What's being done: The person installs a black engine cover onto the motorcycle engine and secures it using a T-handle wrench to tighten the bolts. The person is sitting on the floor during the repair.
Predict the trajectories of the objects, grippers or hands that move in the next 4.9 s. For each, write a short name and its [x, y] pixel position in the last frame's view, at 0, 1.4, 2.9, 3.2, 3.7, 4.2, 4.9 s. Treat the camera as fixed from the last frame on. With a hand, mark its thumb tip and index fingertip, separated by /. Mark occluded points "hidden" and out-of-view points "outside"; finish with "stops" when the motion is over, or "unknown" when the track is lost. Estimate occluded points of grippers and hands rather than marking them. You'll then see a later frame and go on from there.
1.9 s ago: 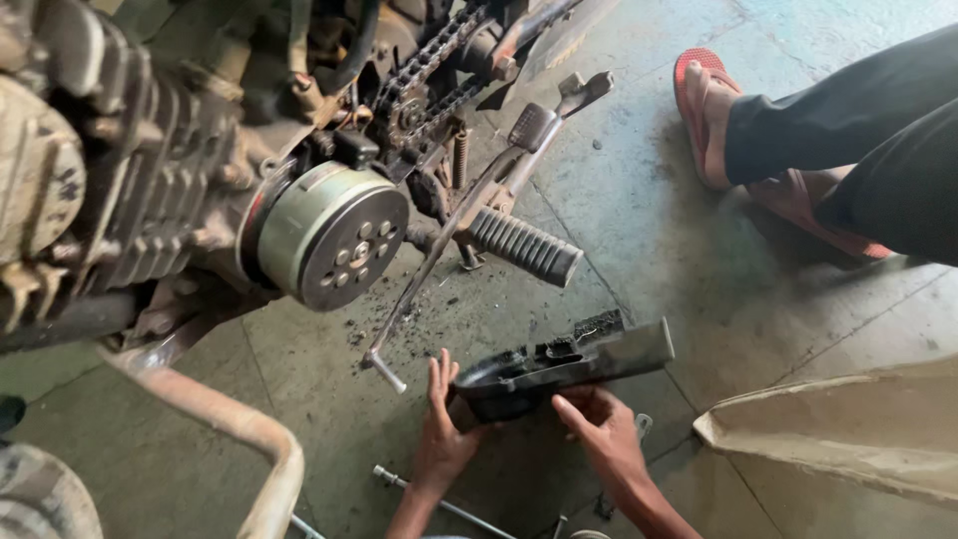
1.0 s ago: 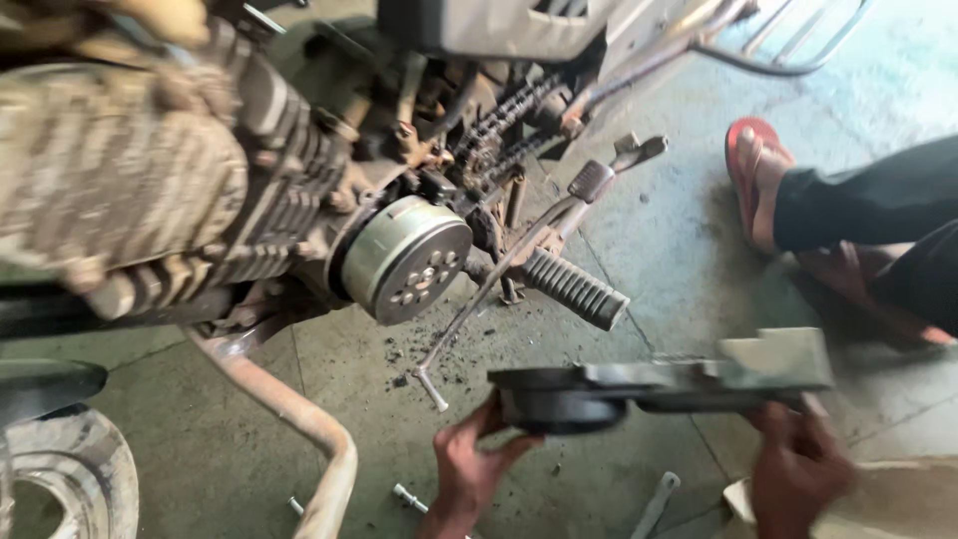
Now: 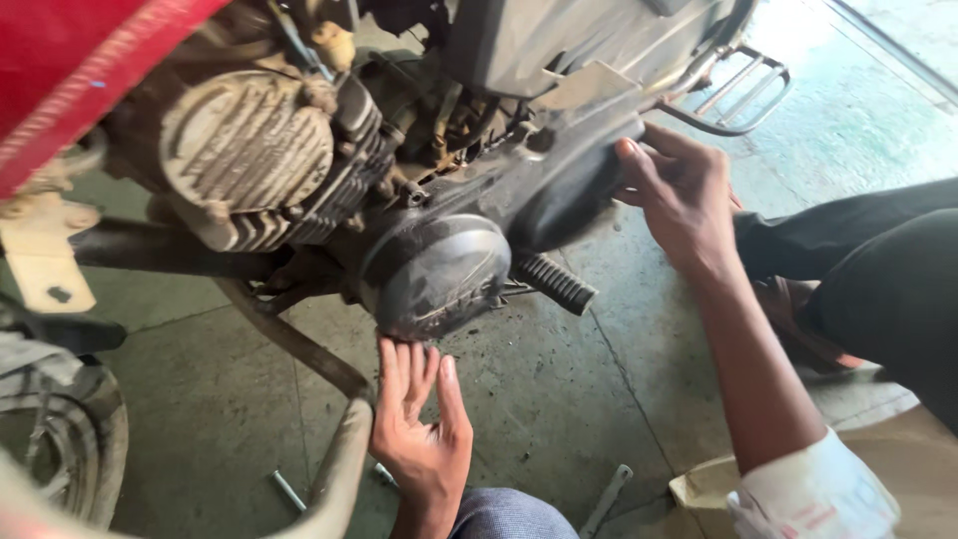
black engine cover: [509, 210] [570, 210] [699, 370] [660, 442] [574, 422] [547, 438] [547, 438]
left hand: [448, 365]/[389, 332] [491, 355]/[455, 343] [503, 444]/[505, 414] [425, 407]/[392, 387] [451, 366]/[462, 363] [442, 348]/[467, 353] [425, 359]/[448, 364]
right hand: [624, 144]/[618, 128] [659, 174]/[671, 117] [823, 411]/[842, 396] [714, 483]/[727, 464] [571, 505]/[570, 489] [585, 207]/[587, 187] [524, 518]/[536, 499]

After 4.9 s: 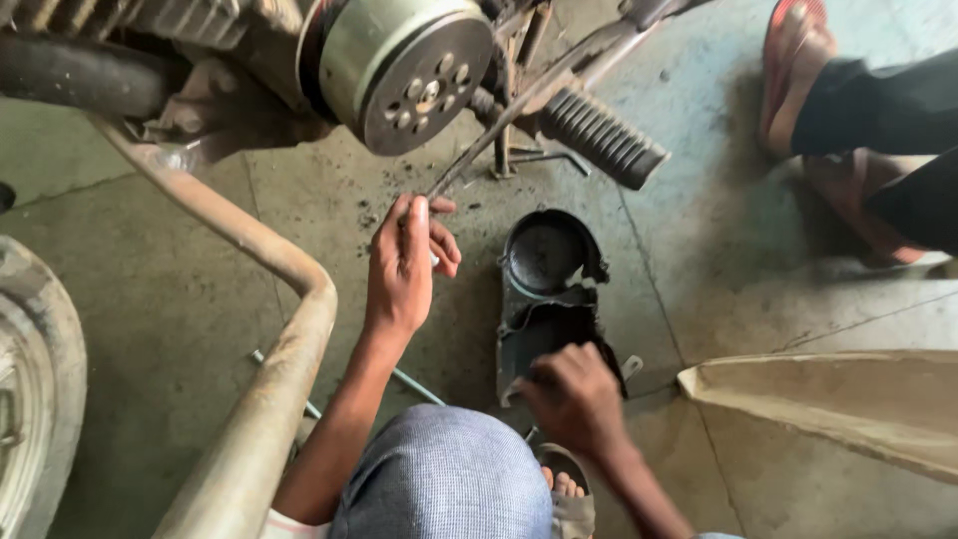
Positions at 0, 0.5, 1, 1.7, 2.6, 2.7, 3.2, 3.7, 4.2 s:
black engine cover: [554, 307] [570, 312] [783, 271] outside outside outside outside outside outside
left hand: [416, 202]/[448, 212] [436, 208]/[455, 209] [577, 330]/[542, 189] [498, 113]/outside [513, 110]/outside [521, 93]/outside [466, 106]/[250, 14] [502, 168]/[311, 125] [490, 150]/[327, 86]
right hand: [522, 387]/[538, 371] [524, 398]/[525, 378] [802, 333]/[854, 269] outside outside outside outside outside outside

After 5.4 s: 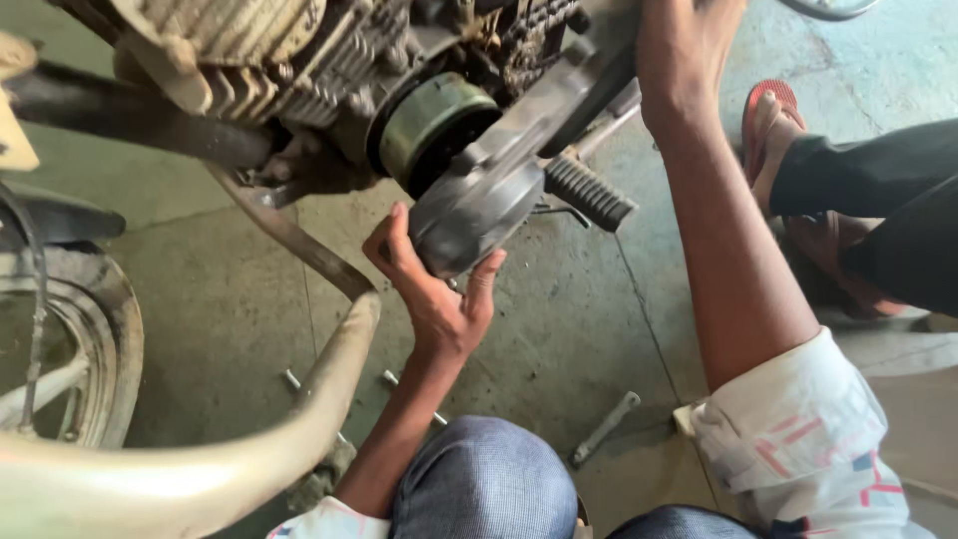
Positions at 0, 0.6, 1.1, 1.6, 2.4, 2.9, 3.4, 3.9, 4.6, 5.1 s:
black engine cover: [531, 142] [497, 181] [500, 172] [494, 140] [491, 131] [491, 140] [452, 143] [417, 140] [385, 184] hidden
left hand: [497, 259]/[396, 212] [464, 286]/[366, 251] [502, 265]/[437, 209] [504, 231]/[410, 179] [482, 239]/[356, 204] [487, 241]/[375, 202] [470, 233]/[363, 202] [442, 223]/[383, 214] [456, 233]/[454, 225] [452, 245]/[465, 225]
right hand: outside [652, 25]/[668, 26] unknown

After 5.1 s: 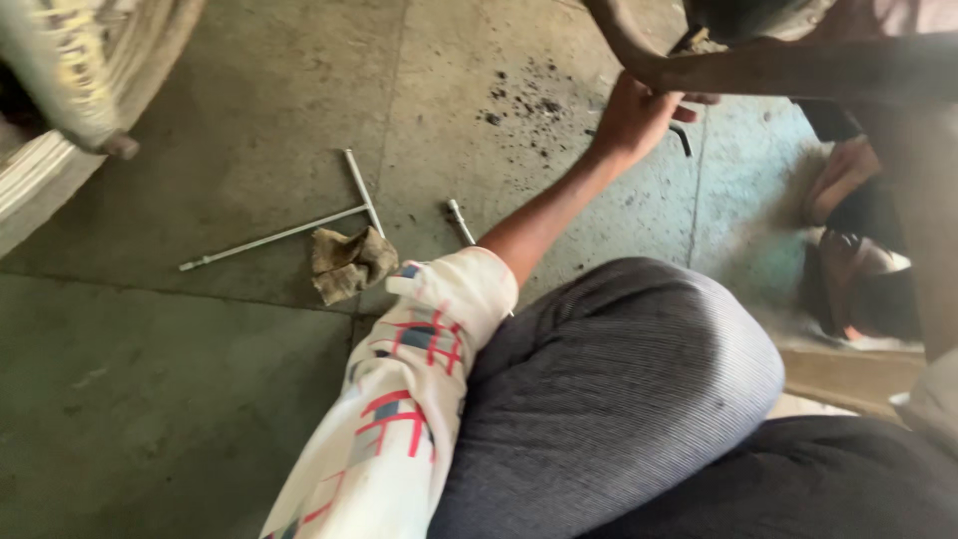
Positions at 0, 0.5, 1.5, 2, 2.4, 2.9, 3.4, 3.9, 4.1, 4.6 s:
left hand: [686, 75]/[708, 65] [718, 71]/[717, 80] outside outside outside outside outside/[821, 0] [856, 17]/outside [793, 135]/[746, 100] [742, 360]/[720, 317]

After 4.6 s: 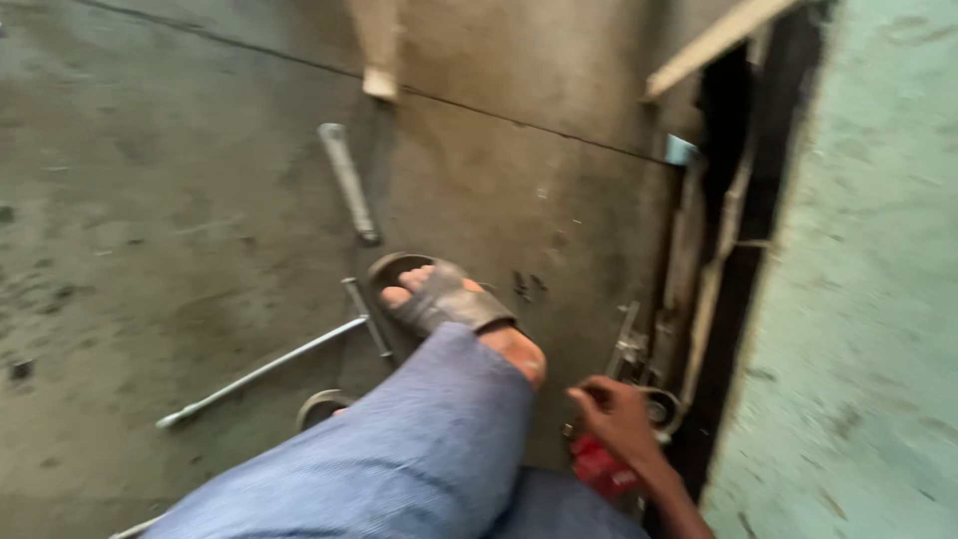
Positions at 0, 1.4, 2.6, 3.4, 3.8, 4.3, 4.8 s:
left hand: [290, 188]/[240, 130] outside outside outside outside outside outside
right hand: [567, 386]/[577, 387] [199, 255]/[144, 233] unknown

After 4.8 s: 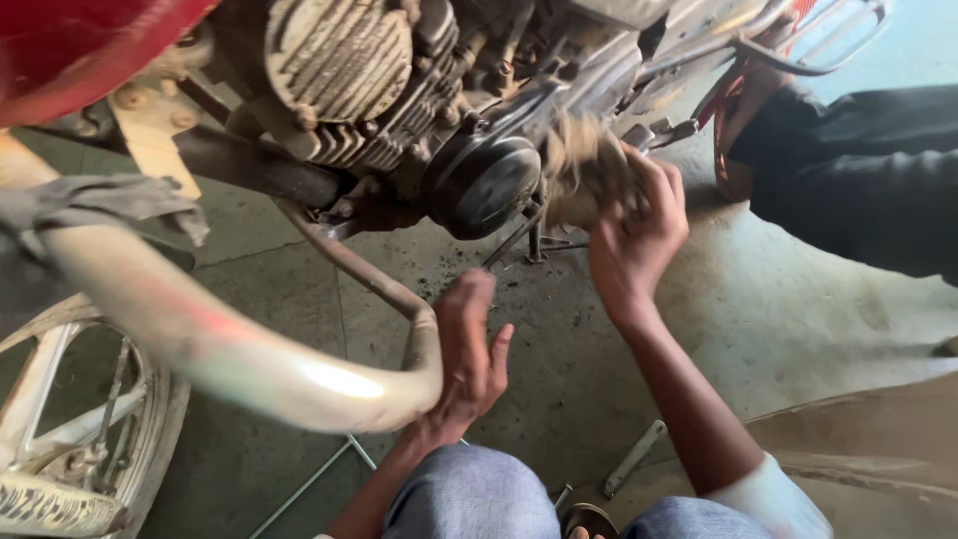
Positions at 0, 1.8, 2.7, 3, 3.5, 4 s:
black engine cover: [531, 142] [539, 164] [570, 159] [570, 175] [528, 188] [528, 188]
dirty brown rag: [587, 172] hidden [541, 161] [508, 241] [488, 307] [470, 263]
left hand: [502, 324]/[483, 277] [518, 210]/[475, 213] [481, 222]/[470, 220] [463, 223]/[479, 224] [441, 259]/[439, 263] [462, 242]/[471, 231]

